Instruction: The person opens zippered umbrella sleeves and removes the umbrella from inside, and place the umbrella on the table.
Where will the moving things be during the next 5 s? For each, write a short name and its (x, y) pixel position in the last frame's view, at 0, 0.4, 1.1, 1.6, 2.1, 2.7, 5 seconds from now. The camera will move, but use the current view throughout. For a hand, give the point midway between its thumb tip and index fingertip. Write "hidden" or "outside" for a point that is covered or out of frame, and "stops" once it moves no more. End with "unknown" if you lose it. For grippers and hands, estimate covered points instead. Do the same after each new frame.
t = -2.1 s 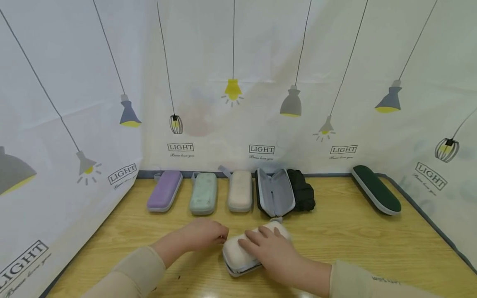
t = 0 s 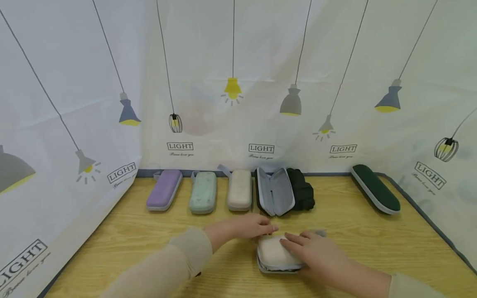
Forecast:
cream zippered umbrella case: (289, 253) (310, 252) (316, 251) (318, 246) (319, 244) (319, 242) (326, 238)
cream and black folded umbrella: hidden hidden (313, 256) (313, 252) (312, 251) (314, 253) (382, 246)
left hand: (272, 227) (284, 237) (284, 237) (284, 237) (283, 240) (286, 239) (303, 223)
right hand: (287, 252) (305, 248) (323, 243) (314, 249) (308, 247) (310, 250) (371, 216)

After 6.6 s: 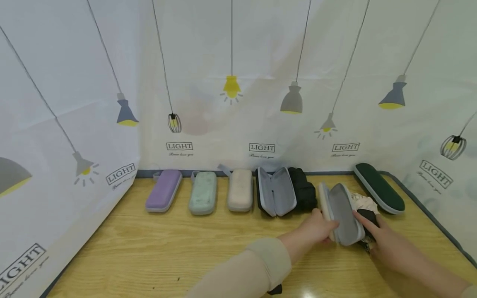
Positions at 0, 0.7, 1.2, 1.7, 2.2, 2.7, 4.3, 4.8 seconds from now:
cream zippered umbrella case: (341, 215) (334, 193) (330, 187) stops
cream and black folded umbrella: (368, 219) (359, 197) (355, 190) (354, 190) (356, 190) stops
left hand: (326, 214) (322, 199) (319, 191) (319, 189) (319, 189) (316, 210) (317, 231) (304, 236)
right hand: (355, 225) (348, 204) (344, 196) (343, 194) (350, 192) (373, 196) unknown

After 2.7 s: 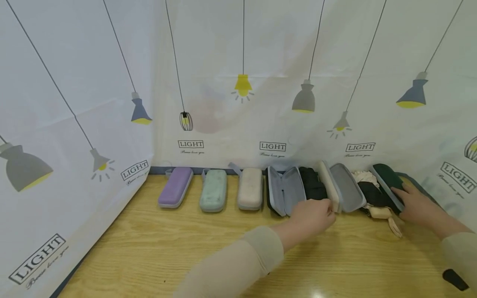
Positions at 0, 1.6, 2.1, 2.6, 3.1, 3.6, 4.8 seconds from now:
dark green zippered umbrella case: (398, 190) hidden hidden (411, 258) (358, 252) (313, 244) (286, 251)
left hand: (327, 211) (328, 233) (315, 238) (298, 238) (284, 233) (267, 233) (261, 233)

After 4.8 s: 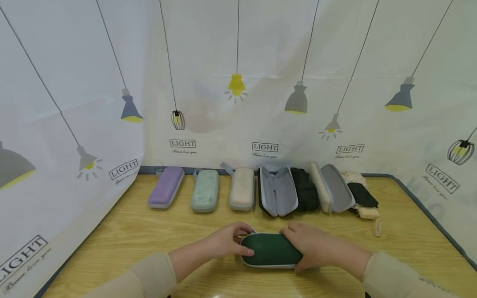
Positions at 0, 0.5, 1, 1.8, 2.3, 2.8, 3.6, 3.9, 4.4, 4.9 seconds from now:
dark green zippered umbrella case: (278, 251) (278, 251) (271, 250) (265, 242) (261, 241) (261, 242) (265, 245) (266, 244) (272, 244) (273, 245)
left hand: (253, 234) (251, 230) (243, 229) (217, 233) (232, 251) (249, 245) (251, 237) (258, 241) (263, 244) (263, 245)
right hand: (283, 249) (283, 250) (275, 248) (266, 240) (263, 243) (261, 244) (262, 240) (270, 243) (278, 254) (279, 254)

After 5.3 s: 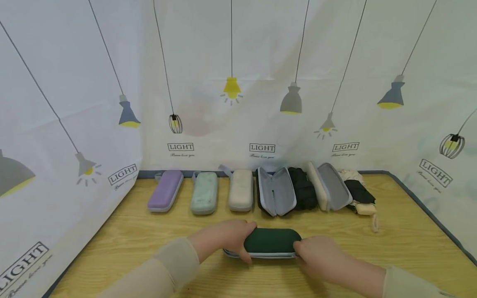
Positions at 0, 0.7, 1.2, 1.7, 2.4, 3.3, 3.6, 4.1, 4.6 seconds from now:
dark green zippered umbrella case: (263, 243) (265, 249) (263, 245) (258, 239) (259, 239) (284, 252) (279, 251) (269, 242) (267, 237)
left hand: (255, 241) (250, 242) (251, 237) (238, 228) (237, 230) (259, 235) (254, 236) (246, 230) (245, 219)
right hand: (296, 255) (306, 253) (299, 233) (298, 231) (295, 228) (275, 221) (283, 227) (290, 239) (279, 247)

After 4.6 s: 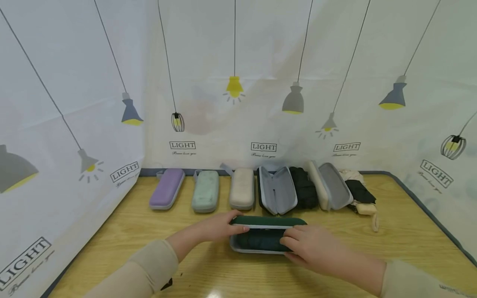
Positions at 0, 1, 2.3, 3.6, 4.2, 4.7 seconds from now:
dark green zippered umbrella case: (268, 235) (271, 237) (273, 234) (309, 243) (330, 246) (338, 247)
dark green folded umbrella: (268, 241) (271, 247) (335, 241) (354, 255) (365, 254) (370, 250)
left hand: (246, 217) (246, 217) (249, 217) (293, 230) (313, 233) (321, 237)
right hand: (280, 245) (281, 243) (338, 240) (345, 243) (354, 244) (359, 257)

